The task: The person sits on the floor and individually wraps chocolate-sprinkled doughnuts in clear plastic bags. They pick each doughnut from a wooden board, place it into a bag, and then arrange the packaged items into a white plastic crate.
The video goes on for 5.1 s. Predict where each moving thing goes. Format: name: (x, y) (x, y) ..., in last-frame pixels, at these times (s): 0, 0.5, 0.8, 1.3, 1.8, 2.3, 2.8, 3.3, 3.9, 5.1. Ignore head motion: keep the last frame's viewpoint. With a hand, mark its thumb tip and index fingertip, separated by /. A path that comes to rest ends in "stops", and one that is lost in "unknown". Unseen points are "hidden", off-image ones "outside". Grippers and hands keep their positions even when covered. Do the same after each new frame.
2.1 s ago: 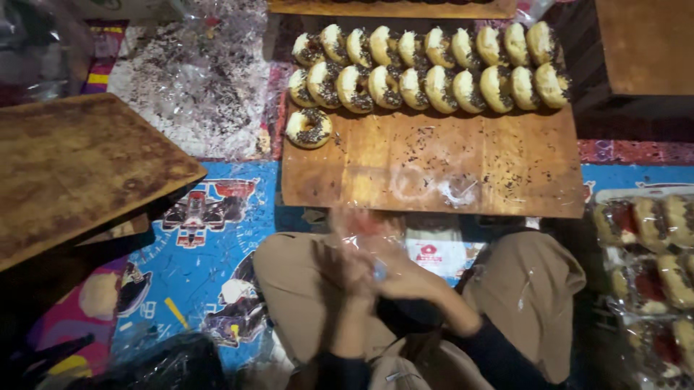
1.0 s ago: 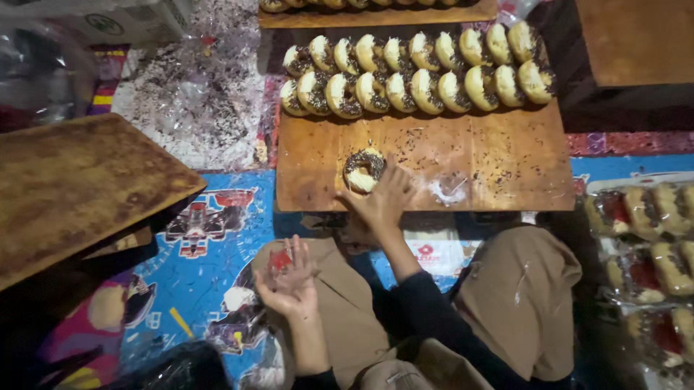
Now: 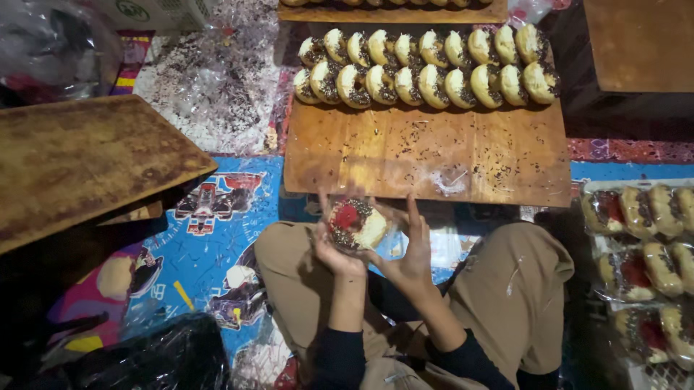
chocolate-sprinkled doughnut: (357, 225) (405, 265) (420, 286) (350, 245) (352, 274) (320, 254) (365, 221) (376, 216) hidden hidden
clear plastic bag with red logo: (350, 221) (403, 264) (416, 282) (349, 245) (351, 275) (320, 259) (365, 225) (375, 219) hidden hidden
stack of wrapped doughnuts: (369, 218) (369, 218) (369, 218) (369, 218) (369, 218) (369, 218) (371, 222) (374, 226) (316, 305) outside
left hand: (325, 224)/(334, 192) (365, 231)/(366, 212) (401, 256)/(400, 259) (334, 239)/(341, 226) (329, 244)/(335, 241) (301, 258)/(297, 267) (342, 226)/(339, 230) (371, 208)/(368, 211) (328, 310)/(315, 265) (462, 275)/(459, 245)
right hand: (360, 248)/(411, 189) (396, 255)/(393, 244) (407, 252)/(407, 235) (468, 240)/(458, 226) (362, 249)/(353, 234) (346, 261)/(347, 271) (394, 232)/(404, 219) (377, 215)/(387, 210) (342, 354)/(319, 280) outside

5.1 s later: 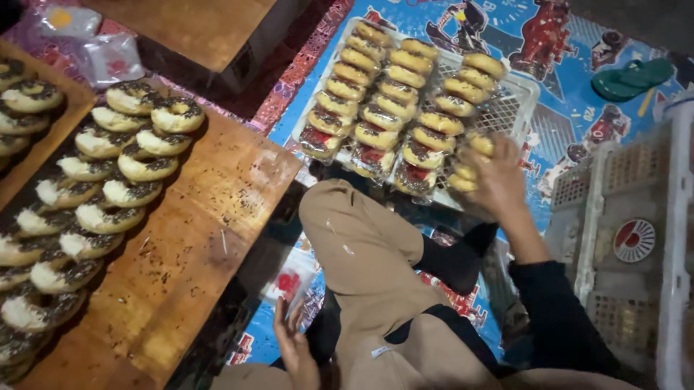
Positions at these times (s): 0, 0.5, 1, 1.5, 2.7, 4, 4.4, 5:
stack of wrapped doughnuts: (473, 166) (467, 170) (472, 181) stops
chocolate-sprinkled doughnut: (178, 115) (178, 115) (178, 115) (178, 115) (178, 115) (178, 115) (178, 115) (229, 183)
clear plastic bag with red logo: hidden hidden hidden hidden hidden (284, 258) outside outside
left hand: (299, 332)/(279, 301) (291, 321)/(281, 301) (285, 321)/(279, 303) (283, 318)/(278, 302) outside (310, 302)/(295, 281) outside outside
right hand: (465, 191)/(462, 152) (443, 190)/(471, 128) (477, 69)/(511, 38) (433, 71)/(459, 42) (286, 297)/(276, 288) (308, 292)/(297, 279) (161, 191)/(167, 165) (238, 197)/(216, 144)

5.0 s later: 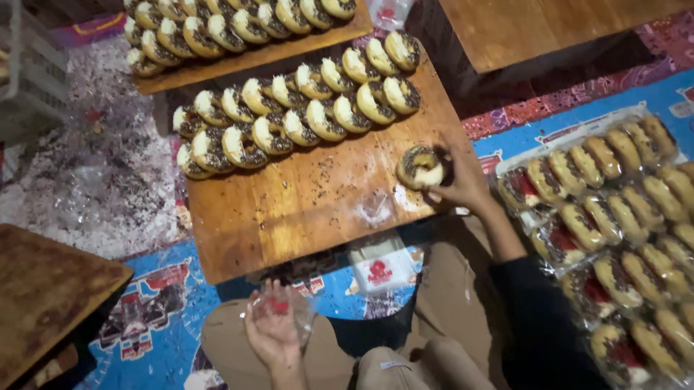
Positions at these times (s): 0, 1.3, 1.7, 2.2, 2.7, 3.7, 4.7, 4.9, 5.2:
chocolate-sprinkled doughnut: (421, 167) (328, 288) (382, 364) (389, 389) (284, 365) (252, 305) outside outside outside
clear plastic bag with red logo: (280, 311) (323, 292) (381, 366) outside (283, 369) (252, 311) outside outside outside
left hand: (248, 306)/(256, 292) (298, 299)/(308, 270) (340, 323)/(328, 299) (365, 356)/(367, 355) (255, 370)/(270, 351) (208, 370)/(212, 369) (259, 381)/(259, 384) (238, 386)/(240, 388) (234, 387)/(243, 389)
right hand: (430, 183)/(450, 133) (350, 329)/(354, 282) (377, 348)/(368, 340) (375, 381)/(355, 369) (415, 290)/(418, 269) (279, 313)/(279, 316) outside/(302, 389) (285, 346)/(288, 349) (273, 362)/(279, 368)

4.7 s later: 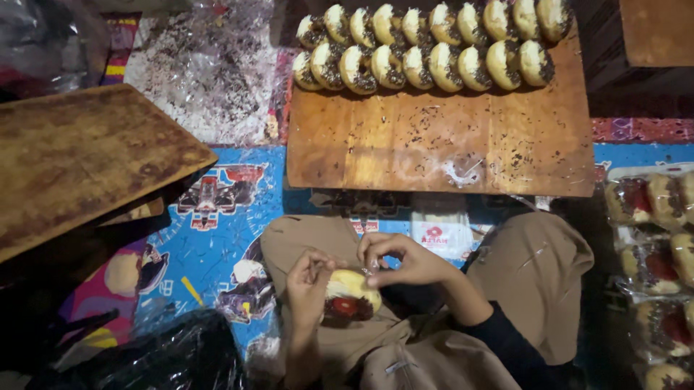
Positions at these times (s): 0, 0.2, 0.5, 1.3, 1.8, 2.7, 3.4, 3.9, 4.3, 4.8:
chocolate-sprinkled doughnut: (349, 296) (339, 289) (346, 288) (306, 256) (382, 207) stops
clear plastic bag with red logo: (349, 296) (339, 289) (346, 288) (305, 258) (382, 207) stops
chocolate-sprinkled doughnut: (535, 63) (535, 63) (535, 63) (535, 63) (535, 63) (535, 63) (554, 46) (524, 137) (499, 176) (422, 208)
clear plastic bag with red logo: hidden hidden hidden hidden hidden (470, 253) (379, 159) (359, 184) (399, 176) (412, 197)
left hand: (331, 261)/(329, 263) (314, 256)/(315, 258) (310, 255)/(316, 261) (287, 269)/(285, 271) (373, 205)/(362, 200) (467, 231)/(470, 226) (366, 145)/(372, 143) (336, 175)/(347, 167) (373, 174)/(388, 161) (401, 202)/(423, 180)
right hand: (369, 282)/(376, 274) (376, 232)/(375, 237) (353, 245)/(355, 254) (339, 258)/(342, 261) (447, 208)/(448, 201) (483, 269)/(478, 258) (537, 46)/(584, 38) (541, 152)/(588, 96) (496, 198)/(574, 143) (441, 240)/(494, 185)

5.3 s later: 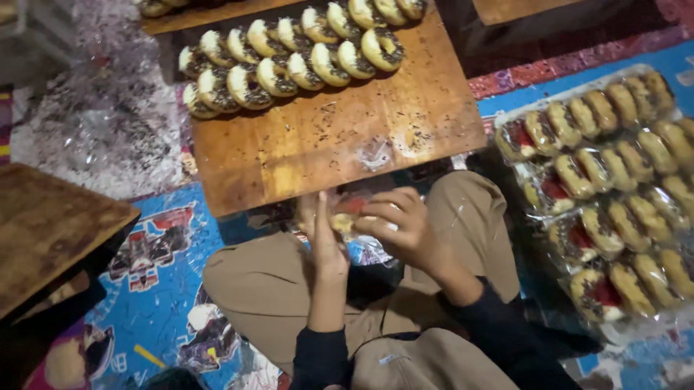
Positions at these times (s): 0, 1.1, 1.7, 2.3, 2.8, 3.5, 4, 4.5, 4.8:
chocolate-sprinkled doughnut: (349, 218) (310, 244) (266, 250) (308, 223) (315, 212) stops
clear plastic bag with red logo: (349, 213) (309, 244) (265, 250) (308, 223) (315, 212) stops
chocolate-sprinkled doughnut: (382, 49) (382, 49) (382, 49) (382, 49) (382, 49) (383, 40) (412, 119) (336, 207) (316, 206)
clear plastic bag with red logo: hidden hidden hidden hidden (365, 211) (286, 194) (286, 204) (325, 201) (311, 206)
left hand: (325, 203)/(327, 182) (291, 267)/(270, 243) (240, 264)/(241, 267) (293, 217)/(281, 220) (361, 210)/(349, 204) (265, 190)/(270, 184) (257, 203)/(264, 182) (296, 210)/(303, 177) (288, 211)/(291, 196)
right hand: (360, 228)/(360, 222) (324, 277)/(320, 220) (301, 239)/(301, 246) (373, 203)/(372, 196) (379, 220)/(373, 214) (364, 46)/(408, 26) (403, 138)/(438, 82) (322, 232)/(352, 164) (338, 232)/(328, 223)

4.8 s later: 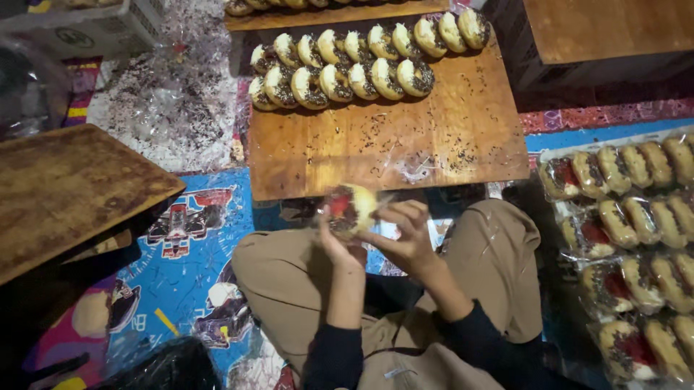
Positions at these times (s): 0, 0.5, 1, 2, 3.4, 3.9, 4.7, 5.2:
chocolate-sprinkled doughnut: (349, 210) (401, 279) (350, 280) (311, 232) (326, 218) (343, 213) (341, 203) (341, 203)
clear plastic bag with red logo: (347, 208) (401, 277) (352, 276) (308, 229) (326, 218) (343, 212) (341, 203) (341, 203)
chocolate-sprinkled doughnut: (414, 77) (414, 77) (414, 77) (414, 77) (414, 77) (414, 77) (414, 77) (432, 96)
clear plastic bag with red logo: hidden hidden hidden hidden hidden hidden (395, 196) (312, 201)
left hand: (322, 210)/(327, 197) (379, 243)/(381, 243) (342, 251)/(352, 235) (310, 256)/(284, 231) (309, 229)/(302, 232) (361, 227)/(342, 213) (386, 204)/(372, 182) (300, 196)/(304, 186)
right hand: (370, 235)/(364, 223) (380, 244)/(373, 225) (403, 221)/(405, 210) (348, 278)/(356, 215) (401, 224)/(402, 218) (396, 212)/(396, 205) (395, 228)/(394, 194) (426, 106)/(459, 70)

